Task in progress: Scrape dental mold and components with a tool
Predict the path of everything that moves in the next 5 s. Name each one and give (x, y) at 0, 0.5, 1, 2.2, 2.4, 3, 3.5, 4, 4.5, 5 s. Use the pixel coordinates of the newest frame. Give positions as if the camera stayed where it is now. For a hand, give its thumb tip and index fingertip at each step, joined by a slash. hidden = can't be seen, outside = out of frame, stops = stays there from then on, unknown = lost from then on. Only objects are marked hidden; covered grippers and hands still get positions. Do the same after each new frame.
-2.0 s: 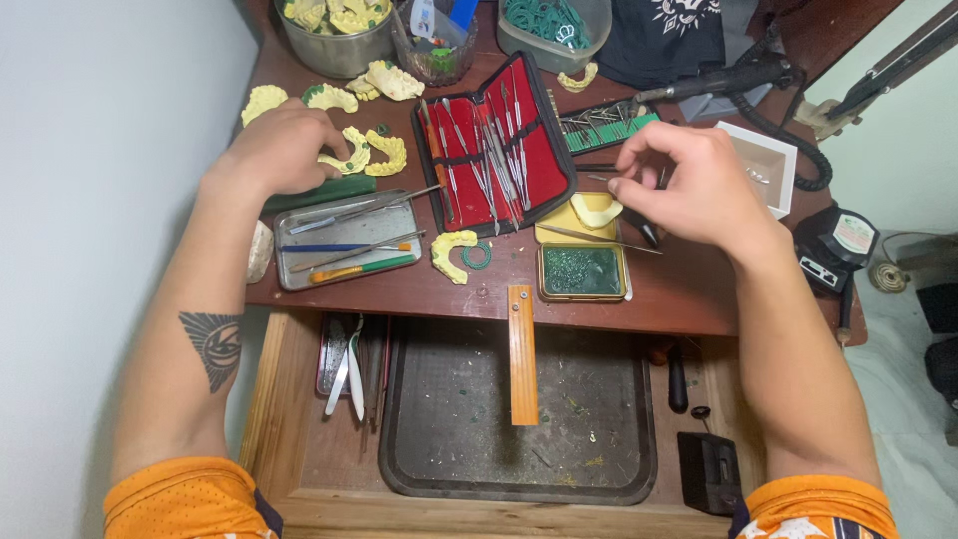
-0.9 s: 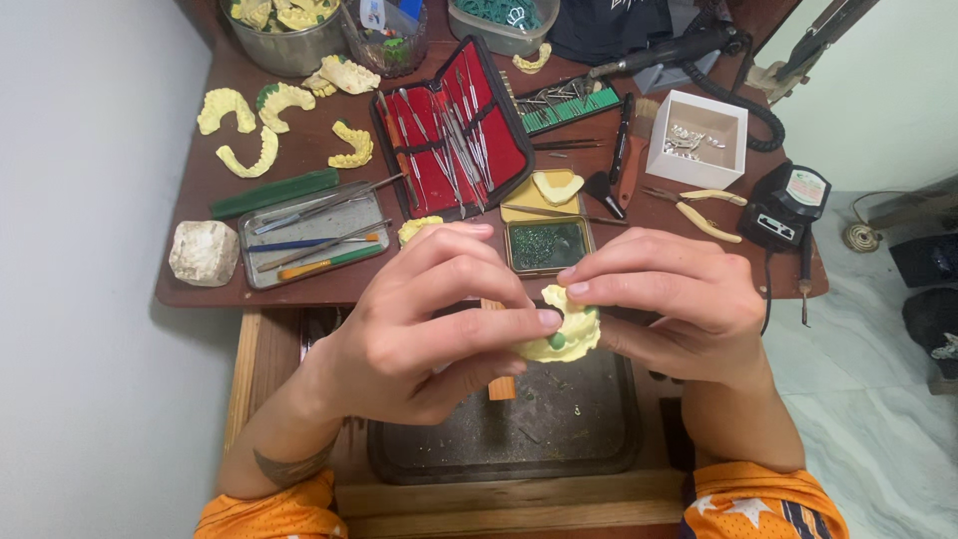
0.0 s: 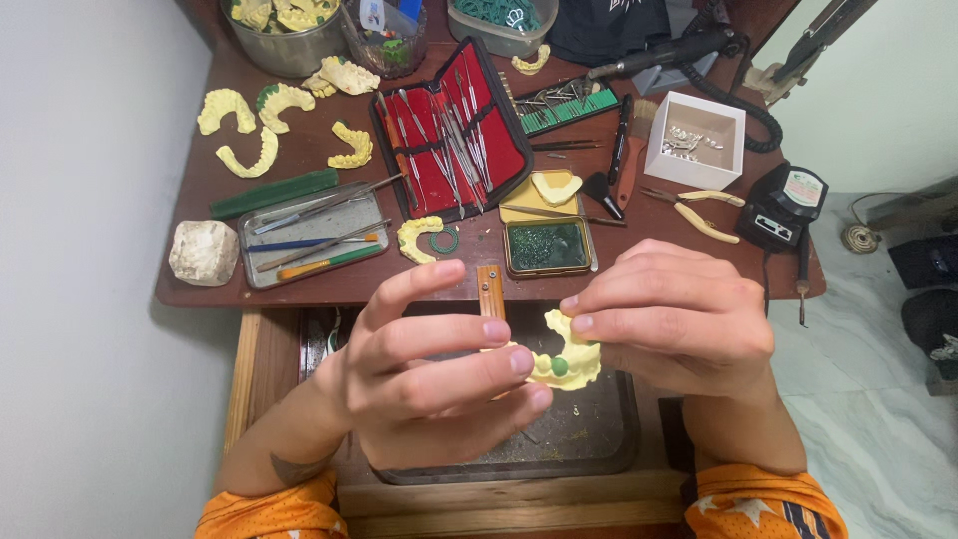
yellow dental mold with green wax teeth: (566, 359) (563, 364) (562, 356) (542, 354) (543, 348) (541, 316) (515, 325) (528, 345) (533, 362) (536, 379)
small green wax tooth cap: hidden hidden hidden (521, 337) (522, 329) (529, 288) (539, 307) (543, 316) (532, 330) (543, 347)
left hand: (548, 391)/(524, 376) (524, 413)/(530, 421) (505, 431)/(536, 437) (489, 343)/(508, 353) (489, 332)/(507, 347) (487, 343)/(516, 328) (514, 350)/(472, 294) (525, 374)/(478, 320) (535, 385)/(488, 361) (539, 397)/(490, 366)
right hand: (585, 340)/(575, 323) (580, 340)/(561, 328) (577, 327)/(565, 318) (592, 358)/(596, 347) (596, 364)/(598, 348) (567, 344)/(573, 332) (564, 375)/(593, 337) (560, 376)/(585, 338) (569, 374)/(585, 329) (576, 389)/(596, 358)

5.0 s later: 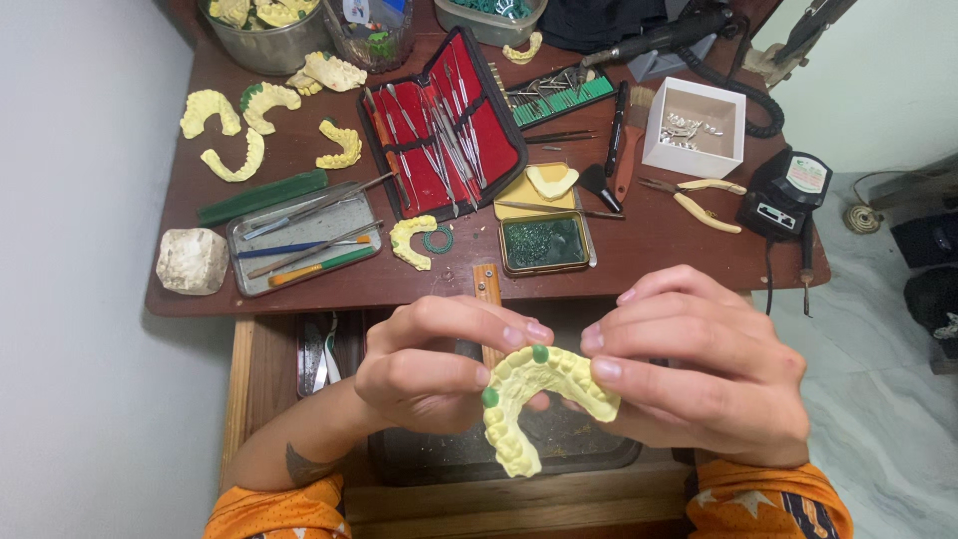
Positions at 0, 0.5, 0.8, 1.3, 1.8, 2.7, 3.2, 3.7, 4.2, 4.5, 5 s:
yellow dental mold with green wax teeth: (533, 388) (539, 448) (539, 436) (533, 412) (480, 338) (467, 259) (462, 282) (483, 310) (488, 325) stops
slim pointed metal file: (561, 210) (561, 210) (561, 210) (561, 210) (561, 210) (560, 208) (578, 180) (619, 283) (612, 292) (609, 295) (608, 303)
small green wax tooth cap: (540, 353) (548, 415) (544, 396) (551, 382) (515, 320) (491, 240) (496, 268) (512, 291) (517, 308) stops
left hand: (537, 405)/(485, 376) (552, 462)/(484, 441) (549, 457)/(491, 422) (534, 439)/(495, 375) (480, 359)/(457, 297) (476, 282)/(471, 221) (464, 304)/(479, 238) (485, 338)/(487, 263) (490, 353)/(492, 279) (491, 349)/(497, 276) (494, 353)/(503, 281)
right hand: (575, 396)/(595, 365) (606, 443)/(608, 427) (602, 417)/(599, 406) (597, 438)/(597, 408) (597, 292)/(618, 264) (581, 212)/(571, 203) (613, 190)/(584, 179) (623, 258)/(610, 249) (627, 282)/(619, 279) (616, 285)/(616, 282) (622, 291)/(616, 288)

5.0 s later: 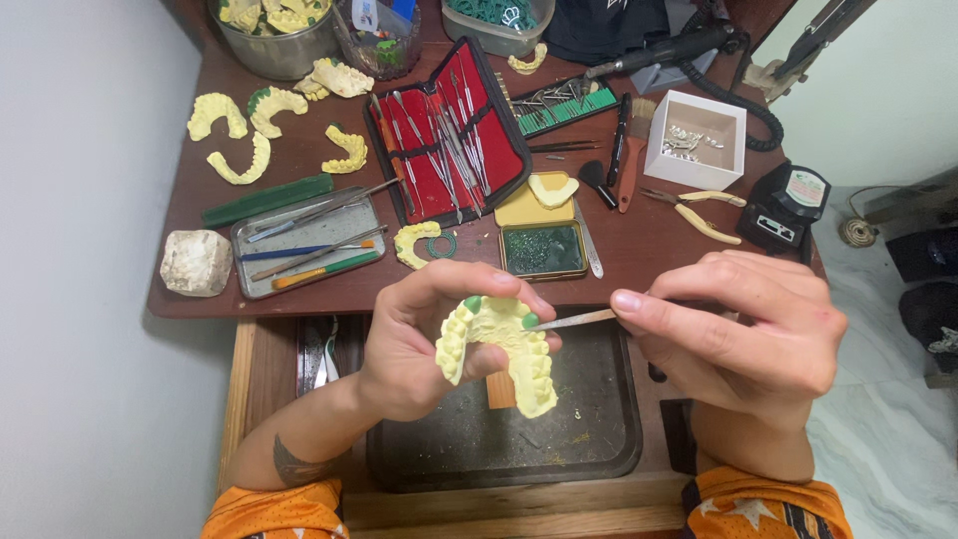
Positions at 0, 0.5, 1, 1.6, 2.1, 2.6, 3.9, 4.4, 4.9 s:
yellow dental mold with green wax teeth: (498, 337) (501, 339) (507, 341) (500, 343) (514, 360) (515, 366) (525, 382) (521, 380) (519, 367)
slim pointed metal file: (614, 314) (618, 315) (619, 316) (633, 316) (629, 329) (632, 332) (637, 346) (633, 345) (641, 350)
small green wax tooth cap: (530, 320) (530, 323) (536, 325) (534, 330) (546, 343) (546, 348) (553, 372) (552, 373) (551, 365)
left hand: (500, 363)/(510, 290) (503, 365)/(510, 293) (509, 367)/(516, 295) (500, 366)/(518, 294) (516, 380)/(532, 309) (519, 376)/(540, 310) (515, 374)/(564, 323) (513, 374)/(562, 323) (510, 364)/(557, 317)
right hand: (627, 302)/(621, 299) (628, 302)/(624, 299) (633, 307)/(624, 300) (671, 298)/(644, 303) (661, 329)/(635, 316) (669, 325)/(639, 317) (669, 330)/(639, 329) (658, 328)/(628, 327) (671, 316)/(644, 326)

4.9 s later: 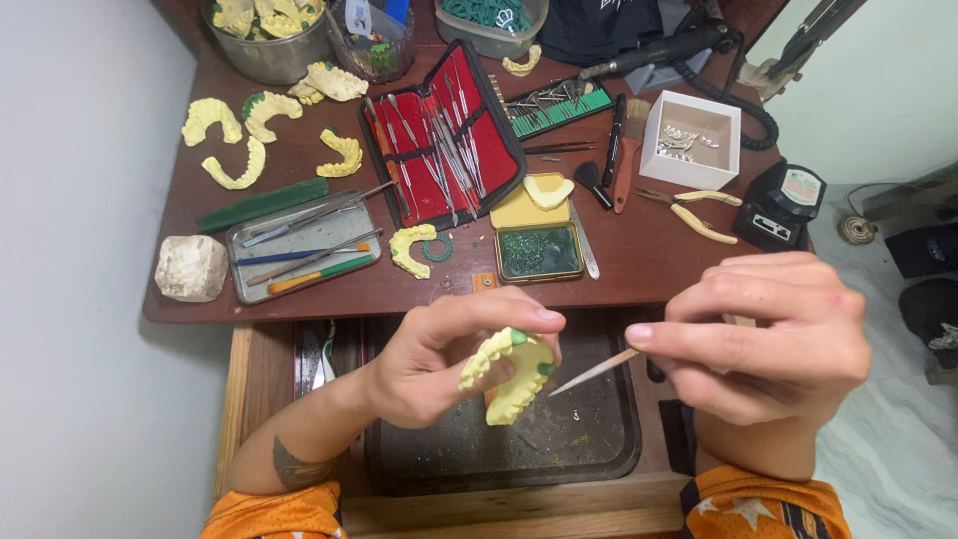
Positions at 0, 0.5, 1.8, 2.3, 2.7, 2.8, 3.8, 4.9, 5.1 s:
yellow dental mold with green wax teeth: (513, 370) (509, 359) (521, 370) (520, 370) (542, 322) (544, 310) (475, 254) (460, 257) (455, 258)
slim pointed metal file: (635, 352) (641, 332) (633, 335) (644, 337) (679, 256) (654, 236) (702, 172) (639, 229) (639, 238)
small green wax tooth cap: (545, 368) (545, 367) (545, 359) (546, 359) (556, 294) (556, 281) (587, 220) (538, 324) (535, 327)
left hand: (504, 367)/(551, 320) (506, 359)/(551, 321) (506, 358)/(555, 320) (504, 360)/(554, 321) (529, 316)/(544, 290) (529, 306)/(543, 278) (465, 260)/(478, 236) (541, 335)/(537, 315) (537, 333)/(536, 328)
right hand: (665, 318)/(638, 328) (672, 308)/(645, 311) (656, 313)/(633, 322) (658, 325)/(646, 314) (586, 295)/(675, 291) (565, 289)/(657, 272) (596, 222)/(688, 214) (541, 329)/(624, 290) (539, 336)/(622, 291)

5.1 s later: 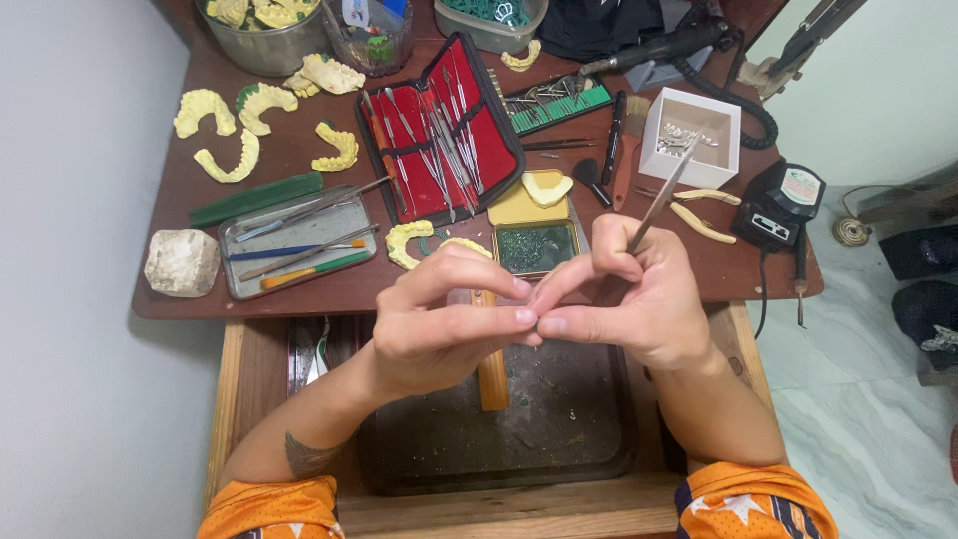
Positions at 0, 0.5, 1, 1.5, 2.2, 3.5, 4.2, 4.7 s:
slim pointed metal file: (641, 234) (615, 331) (593, 350) (588, 349) (587, 350) (578, 355) (570, 358) (601, 354)
small green wax tooth cap: (534, 323) (512, 352) (504, 365) (504, 364) (504, 368) (490, 368) (483, 373) (483, 388)
left hand: (536, 330)/(536, 324) (510, 356)/(492, 346) (507, 376)/(488, 363) (502, 374)/(486, 365) (512, 378)/(478, 365) (493, 374)/(453, 360) (488, 380)/(446, 367) (490, 402)/(443, 380)
right hand: (538, 333)/(623, 288) (611, 344)/(610, 301) (611, 333)/(599, 333) (600, 337)/(594, 330) (597, 340)/(597, 332) (591, 340)/(586, 339) (576, 355)/(579, 343) (616, 345)/(620, 340)

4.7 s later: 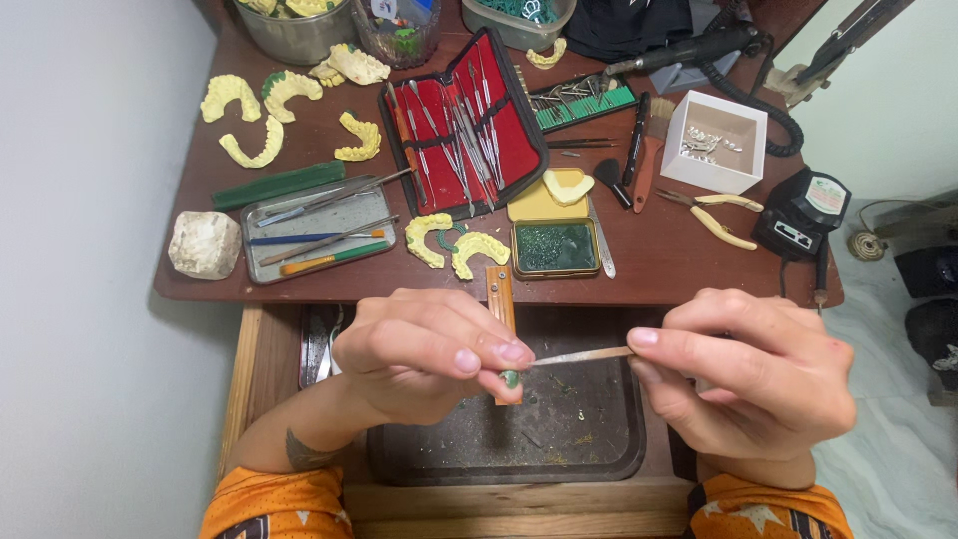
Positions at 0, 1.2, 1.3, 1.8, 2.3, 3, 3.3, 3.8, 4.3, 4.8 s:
slim pointed metal file: (626, 350) (636, 359) (632, 365) (613, 370) (621, 371) (647, 357) (631, 363) (635, 364) (634, 367) (618, 369)
small green wax tooth cap: (510, 377) (511, 379) (513, 378) (525, 380) (526, 383) (520, 385) (521, 381) (519, 384) (521, 386) (531, 376)
left hand: (516, 392)/(472, 367) (525, 392)/(496, 377) (526, 392)/(494, 377) (538, 395)/(501, 380) (535, 397)/(501, 382) (526, 396)/(500, 382) (519, 390)/(509, 380) (529, 401)/(500, 382) (531, 403)/(502, 385) (542, 397)/(514, 383)
right hand: (641, 342)/(646, 337) (650, 353)/(656, 341) (644, 359)/(654, 346) (623, 364)/(625, 351) (631, 365)/(636, 353) (661, 354)/(671, 342) (647, 346)/(650, 342) (652, 357)/(658, 344) (650, 364)/(656, 348) (625, 361)/(635, 353)

